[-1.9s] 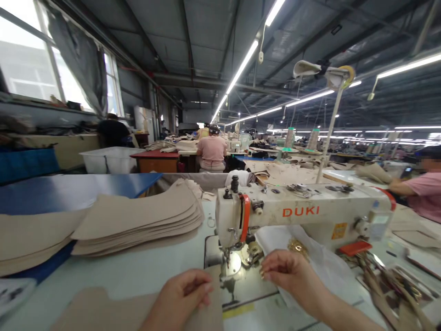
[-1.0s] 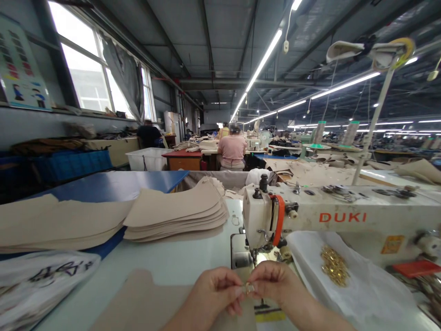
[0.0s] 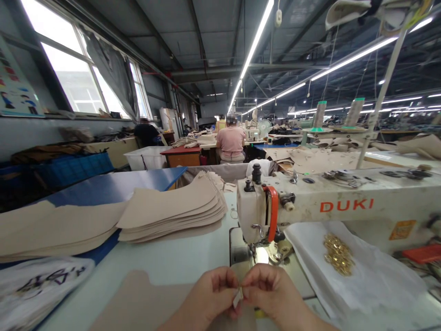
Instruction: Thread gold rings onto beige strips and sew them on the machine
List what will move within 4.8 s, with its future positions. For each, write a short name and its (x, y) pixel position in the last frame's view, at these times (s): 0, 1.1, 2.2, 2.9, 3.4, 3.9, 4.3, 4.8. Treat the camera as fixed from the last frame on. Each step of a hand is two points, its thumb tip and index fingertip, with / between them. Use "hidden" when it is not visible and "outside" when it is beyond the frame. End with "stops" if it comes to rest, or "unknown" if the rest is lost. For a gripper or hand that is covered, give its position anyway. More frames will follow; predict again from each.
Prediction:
gold ring: (240, 291) (241, 286) (238, 287) (250, 279) hidden hidden hidden hidden
short beige strip: (238, 297) (243, 289) (242, 286) (256, 277) (247, 274) hidden hidden hidden
beige fabric panel: (171, 308) (171, 308) (171, 308) (178, 313) (178, 322) (180, 328) (183, 323) (183, 313)
left hand: (243, 294)/(236, 292) (242, 293)/(232, 285) (237, 291)/(232, 288) (236, 289)/(241, 272) (240, 285)/(249, 285) (242, 279)/(249, 293) stops
right hand: (241, 292)/(242, 291) (247, 292)/(246, 297) (246, 289)/(244, 295) (254, 277)/(261, 284) (249, 281)/(251, 283) unknown

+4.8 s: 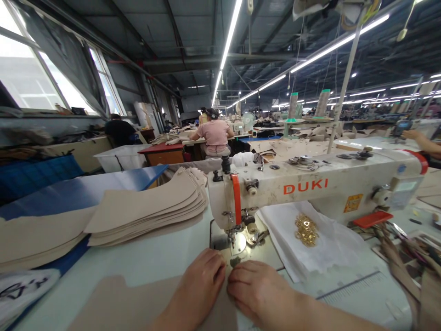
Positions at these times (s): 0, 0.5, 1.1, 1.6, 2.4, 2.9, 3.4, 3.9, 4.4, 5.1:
beige fabric panel: (155, 305) (158, 302) (159, 303) (156, 305) (155, 310) (155, 308) (155, 304) (169, 286) (175, 275) (174, 272)
left hand: (221, 265)/(225, 275) (223, 264)/(229, 274) (223, 265)/(229, 274) (223, 267)/(228, 272) (222, 270)/(227, 277) (222, 267)/(227, 276) (222, 266)/(226, 275) (227, 253)/(233, 262) (228, 245)/(234, 252) (226, 244)/(234, 247)
right hand: (230, 301)/(229, 300) (231, 301)/(228, 300) (232, 300)/(228, 298) (231, 291)/(225, 286) (230, 288)/(229, 288) (233, 286)/(229, 286) (231, 290)/(228, 284) (235, 278)/(235, 272) (236, 266)/(233, 260) (234, 264)/(233, 258)

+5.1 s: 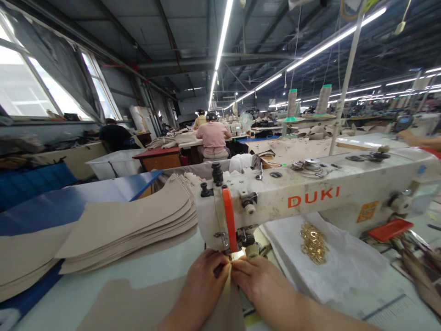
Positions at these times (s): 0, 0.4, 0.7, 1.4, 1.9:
beige fabric panel: (160, 306) (161, 315) (159, 311) (162, 297) (162, 304)
left hand: (224, 265)/(232, 268) (221, 275)/(233, 268) (223, 281)/(235, 270) (225, 276)/(233, 265) (226, 276)/(232, 265)
right hand: (234, 288)/(232, 280) (232, 306)/(233, 303) (231, 306)/(235, 304) (232, 298)/(236, 296) (232, 298)/(233, 294)

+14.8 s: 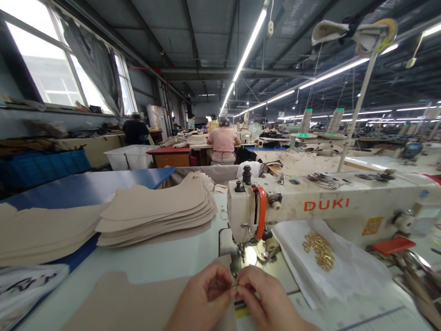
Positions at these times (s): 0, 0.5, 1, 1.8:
short beige strip: (234, 292) (236, 284) (239, 283) (238, 287)
left hand: (236, 295)/(231, 290) (229, 291)/(232, 292) (229, 289)/(234, 294) (233, 289)/(235, 288)

